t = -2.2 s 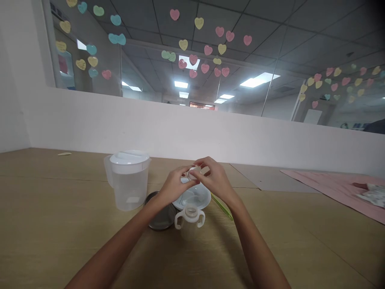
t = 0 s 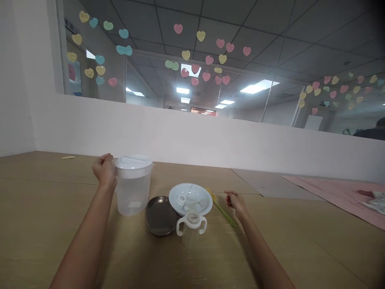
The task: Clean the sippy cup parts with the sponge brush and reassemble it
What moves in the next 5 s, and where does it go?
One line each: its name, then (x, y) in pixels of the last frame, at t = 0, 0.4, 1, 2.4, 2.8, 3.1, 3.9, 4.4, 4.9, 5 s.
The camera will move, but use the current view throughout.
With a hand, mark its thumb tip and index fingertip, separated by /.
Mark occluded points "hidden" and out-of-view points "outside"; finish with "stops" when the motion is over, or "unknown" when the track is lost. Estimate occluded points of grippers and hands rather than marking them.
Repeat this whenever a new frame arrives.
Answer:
translucent lidded pitcher: hidden hidden (141, 181) (159, 165) (160, 165) (160, 165) (169, 180) (166, 177) stops
right hand: (228, 194)/(224, 192) (229, 197)/(226, 195) (229, 197)/(225, 195) (225, 206)/(221, 205) stops

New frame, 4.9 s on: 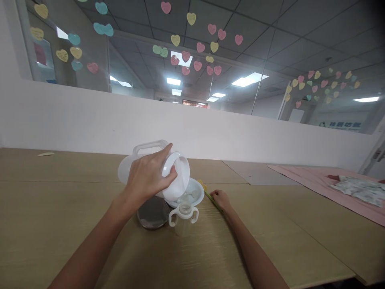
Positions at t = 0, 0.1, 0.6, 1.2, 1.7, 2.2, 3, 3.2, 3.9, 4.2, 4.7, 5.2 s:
translucent lidded pitcher: (156, 172) (156, 171) (138, 168) (127, 177) stops
yellow sponge brush with green handle: (212, 200) (212, 200) (212, 200) (212, 200) (212, 200) (212, 200) (210, 193) (216, 178) (200, 174) (198, 177) (190, 185) (192, 182)
clear straw with white weight: hidden hidden hidden hidden hidden hidden (183, 172) (181, 173) (180, 169) (176, 169) (174, 167) (177, 168)
left hand: (172, 167)/(171, 145) (172, 167)/(171, 145) (134, 147)/(127, 138) (111, 152)/(105, 152) (118, 146)/(100, 141) (186, 196)/(189, 195) (180, 176)/(183, 176) (181, 172)/(183, 173) (183, 168)/(182, 170) (178, 165)/(179, 166) (174, 162)/(175, 165) (180, 164)/(181, 167)
right hand: (215, 196)/(211, 196) (215, 196)/(211, 196) (214, 196)/(211, 197) (214, 196)/(210, 197) (213, 196)/(209, 196) (213, 196)/(209, 196) (211, 197)/(211, 199) (218, 186)/(216, 187) (206, 186)/(202, 181) (205, 188)/(200, 182) (199, 194)/(194, 190) (200, 192)/(196, 188)

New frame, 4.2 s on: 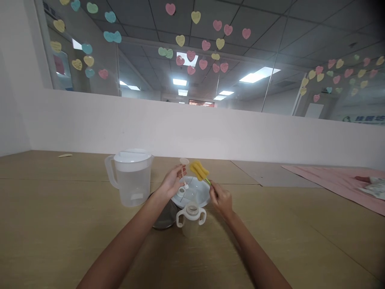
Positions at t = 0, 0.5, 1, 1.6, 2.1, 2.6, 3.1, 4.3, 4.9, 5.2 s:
yellow sponge brush with green handle: (205, 177) (196, 186) (198, 183) (195, 186) (201, 182) (202, 181) (202, 180) (203, 180) (199, 186) (202, 183)
clear straw with white weight: (183, 169) (182, 168) (185, 170) (185, 167) (170, 170) (150, 208) (156, 206) stops
clear plastic cap: hidden hidden hidden hidden hidden hidden hidden (185, 172) (189, 182) (192, 178)
left hand: (184, 165)/(185, 166) (180, 162)/(182, 165) (186, 164)/(187, 167) (180, 160)/(180, 164) (173, 168)/(171, 169) (162, 198)/(161, 198) (184, 188)/(182, 190) (186, 165)/(179, 161) (189, 171)/(190, 181) (195, 184)/(195, 163)
right hand: (212, 188)/(207, 182) (206, 194)/(201, 191) (207, 192)/(203, 188) (206, 194)/(201, 193) (210, 192)/(206, 192) (210, 191)/(207, 191) (210, 189)/(207, 189) (209, 190)/(205, 188) (207, 192)/(202, 187) (211, 191)/(206, 187)

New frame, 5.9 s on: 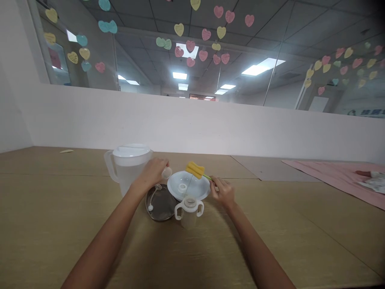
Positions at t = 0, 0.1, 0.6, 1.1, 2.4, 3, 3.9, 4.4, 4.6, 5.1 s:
clear plastic cap: (167, 173) (163, 182) (163, 190) hidden hidden hidden hidden hidden hidden hidden
clear silicone nipple: hidden hidden hidden hidden (185, 166) (185, 167) (185, 168) (188, 169) (188, 171) (161, 202)
left hand: (160, 175)/(168, 168) (158, 183)/(165, 176) (166, 191)/(171, 181) (184, 187)/(185, 189) (184, 163)/(185, 168) (186, 164)/(185, 168) (185, 165)/(185, 166) (192, 174)/(186, 162) (192, 179)/(188, 164) (167, 202)/(164, 194)

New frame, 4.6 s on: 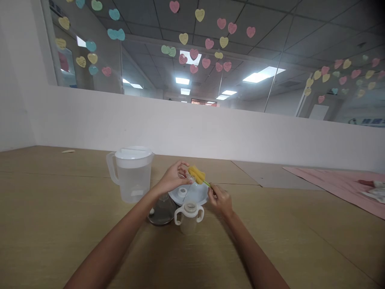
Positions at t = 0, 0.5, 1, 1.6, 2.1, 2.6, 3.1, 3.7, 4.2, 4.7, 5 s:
yellow sponge brush with green handle: (203, 180) (201, 182) (201, 180) (202, 181) (203, 183) (205, 179) (203, 180) (202, 180) (207, 174) (215, 166) (210, 168)
clear sippy cup with white handles: (189, 217) (189, 217) (189, 217) (189, 217) (189, 217) (189, 217) (189, 217) (189, 217) (192, 218) (195, 177) (182, 175)
clear silicone nipple: (189, 175) (160, 206) (163, 207) (163, 207) (163, 207) (163, 207) (163, 207) hidden hidden hidden hidden
white screw collar ring: (182, 193) (182, 193) (182, 193) (180, 189) (194, 174) (187, 175) (167, 187) (162, 209) stops
left hand: (193, 183)/(189, 167) (167, 205)/(164, 197) (184, 186)/(180, 192) (181, 195)/(179, 192) (193, 178)/(193, 176) (185, 177)/(186, 175) (167, 194)/(168, 187) (169, 207)/(165, 201) (198, 228)/(193, 211) (192, 176)/(192, 163) (189, 180)/(185, 166)
right hand: (210, 189)/(208, 186) (210, 190)/(208, 188) (211, 190)/(208, 188) (210, 189)/(209, 187) (209, 190)/(207, 187) (213, 188)/(211, 185) (212, 189)/(210, 186) (213, 189)/(211, 187) (218, 189)/(214, 181) (222, 178)/(221, 181) (221, 177)/(218, 182)

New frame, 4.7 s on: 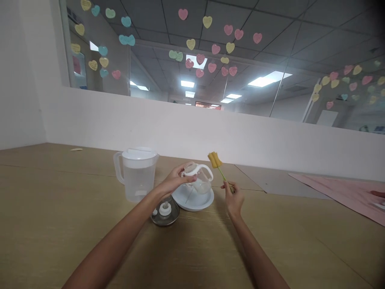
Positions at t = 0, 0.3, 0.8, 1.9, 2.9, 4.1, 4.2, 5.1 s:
yellow sponge brush with green handle: (220, 169) (214, 171) (204, 182) (221, 187) (216, 193) stops
clear sippy cup with white handles: (199, 179) (186, 176) (175, 177) (189, 178) (194, 242) (192, 237) stops
clear straw with white weight: (156, 210) (156, 210) (156, 210) (156, 210) (156, 210) (156, 205) (158, 202) (179, 168)
thin wire straw brush: (191, 194) (191, 194) (191, 194) (191, 194) (191, 194) (189, 195) (190, 193) (195, 164)
left hand: (197, 178)/(197, 165) (193, 182)/(189, 168) (180, 181)/(188, 170) (196, 179)/(190, 165) (200, 249)/(200, 233) (163, 196)/(164, 194) unknown
right hand: (226, 182)/(225, 184) (225, 181)/(222, 186) (217, 187)/(216, 188) (230, 190)/(230, 194) (197, 181)/(198, 184) (190, 194)/(191, 193) (191, 194)/(191, 193) (197, 172)/(196, 171)

